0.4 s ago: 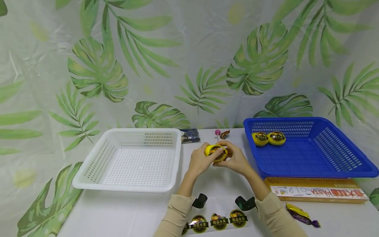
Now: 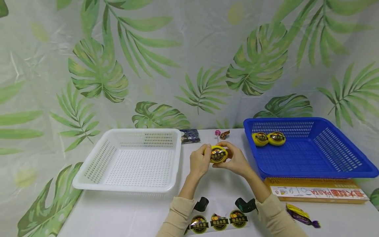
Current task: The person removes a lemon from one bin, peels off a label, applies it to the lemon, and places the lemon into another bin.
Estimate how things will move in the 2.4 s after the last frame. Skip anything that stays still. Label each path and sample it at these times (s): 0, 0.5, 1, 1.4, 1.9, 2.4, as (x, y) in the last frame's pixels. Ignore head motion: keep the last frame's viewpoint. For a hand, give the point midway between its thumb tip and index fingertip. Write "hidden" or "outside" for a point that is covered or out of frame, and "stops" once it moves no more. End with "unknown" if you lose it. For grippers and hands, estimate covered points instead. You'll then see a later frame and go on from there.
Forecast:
yellow lemon with label: (217, 154) (216, 155) (215, 154) (215, 154) (223, 151) (253, 141)
left hand: (213, 147) (215, 148) (218, 153) (218, 152) (213, 149) (240, 150)
right hand: (218, 154) (217, 155) (217, 155) (217, 155) (225, 151) (251, 143)

